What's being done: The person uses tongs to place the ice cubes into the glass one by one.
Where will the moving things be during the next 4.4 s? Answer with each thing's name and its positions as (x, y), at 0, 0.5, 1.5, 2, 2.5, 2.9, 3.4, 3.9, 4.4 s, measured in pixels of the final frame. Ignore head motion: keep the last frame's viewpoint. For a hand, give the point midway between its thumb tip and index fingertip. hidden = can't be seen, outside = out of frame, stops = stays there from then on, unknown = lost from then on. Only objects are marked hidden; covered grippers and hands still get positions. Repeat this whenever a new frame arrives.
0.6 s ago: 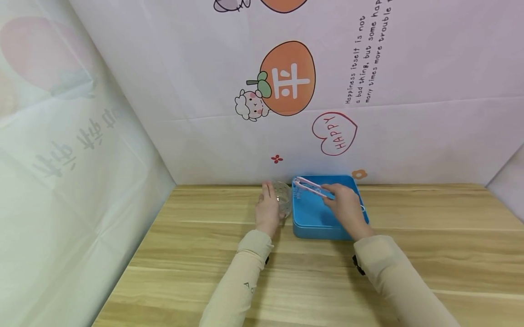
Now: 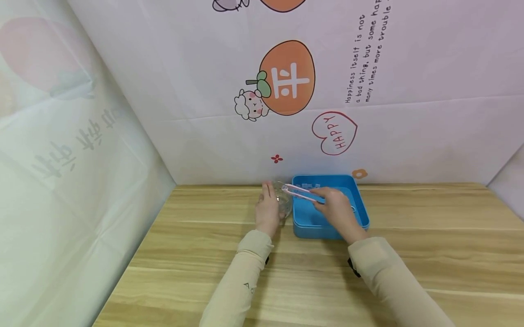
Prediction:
pink tongs: (304, 193) (302, 194) (310, 190) (322, 191) (329, 196) (330, 198) (328, 198) (326, 199) (323, 200)
right hand: (316, 197) (315, 198) (322, 194) (334, 195) (340, 200) (342, 200) (339, 200) (337, 201) (333, 202)

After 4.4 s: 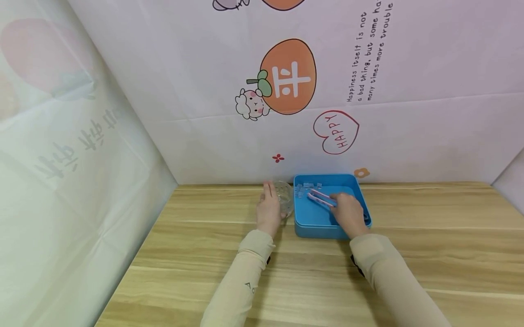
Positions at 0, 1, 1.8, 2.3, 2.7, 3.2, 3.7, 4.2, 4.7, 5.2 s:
pink tongs: (325, 200) (329, 191) (309, 189) (301, 195) (301, 196) (302, 195) (302, 195) (308, 192) (310, 189) (318, 190)
clear ice cube: (310, 193) (312, 185) (291, 183) (282, 190) (282, 190) hidden hidden hidden hidden hidden
right hand: (335, 202) (340, 195) (322, 194) (313, 199) (313, 200) (313, 200) (313, 200) (318, 197) (321, 195) (329, 195)

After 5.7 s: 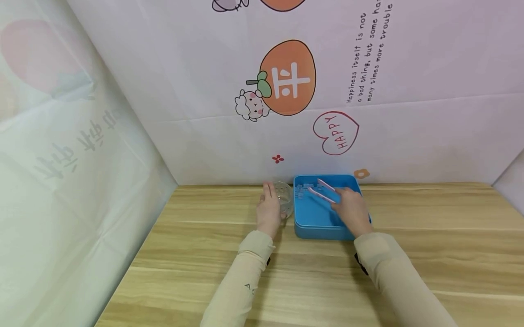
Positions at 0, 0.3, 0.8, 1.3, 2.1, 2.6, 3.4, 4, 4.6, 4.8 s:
pink tongs: (328, 193) (329, 195) (330, 195) (327, 198) (324, 200) (324, 200) (325, 192) (315, 189) (306, 196) (304, 195)
clear ice cube: (320, 186) (320, 186) (320, 186) (313, 189) (309, 194) (308, 194) (309, 185) (297, 182) (286, 189) (284, 189)
right hand: (339, 197) (340, 198) (340, 198) (336, 199) (334, 203) (334, 202) (336, 196) (327, 195) (317, 200) (316, 200)

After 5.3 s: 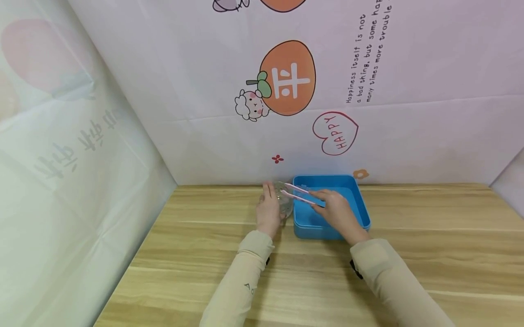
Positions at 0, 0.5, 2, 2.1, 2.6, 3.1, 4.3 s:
pink tongs: (304, 195) (304, 193) (315, 198) (315, 198) (314, 203) (313, 202) (320, 193)
right hand: (315, 200) (316, 199) (326, 201) (326, 202) (324, 205) (323, 204) (333, 197)

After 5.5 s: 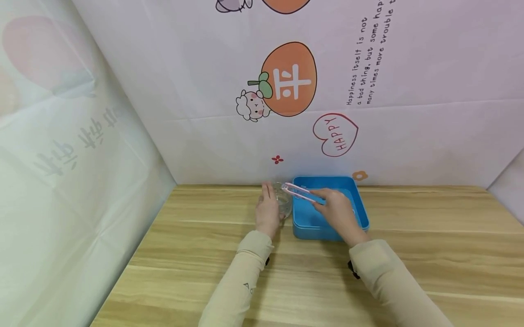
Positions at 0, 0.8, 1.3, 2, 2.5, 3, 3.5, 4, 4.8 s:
pink tongs: (303, 193) (302, 196) (302, 196) (303, 196) (303, 196) (308, 188) (317, 198) (312, 200) (311, 201)
right hand: (316, 198) (314, 201) (314, 201) (314, 201) (314, 201) (321, 194) (328, 202) (323, 204) (322, 204)

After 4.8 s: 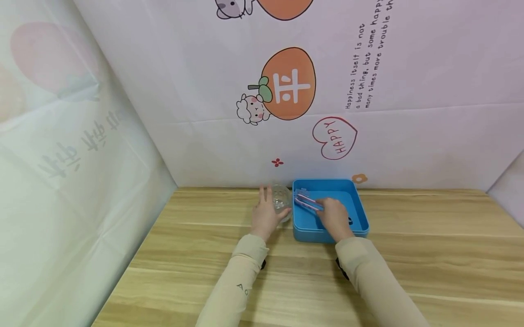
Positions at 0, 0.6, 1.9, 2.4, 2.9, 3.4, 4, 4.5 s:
pink tongs: (311, 203) (317, 203) (310, 195) (303, 198) (303, 199) (303, 198) (315, 188) (322, 193)
clear ice cube: (298, 197) (302, 197) (291, 188) (284, 193) (284, 193) hidden hidden hidden
right hand: (321, 206) (329, 206) (322, 199) (316, 203) (314, 203) (314, 203) (327, 194) (333, 198)

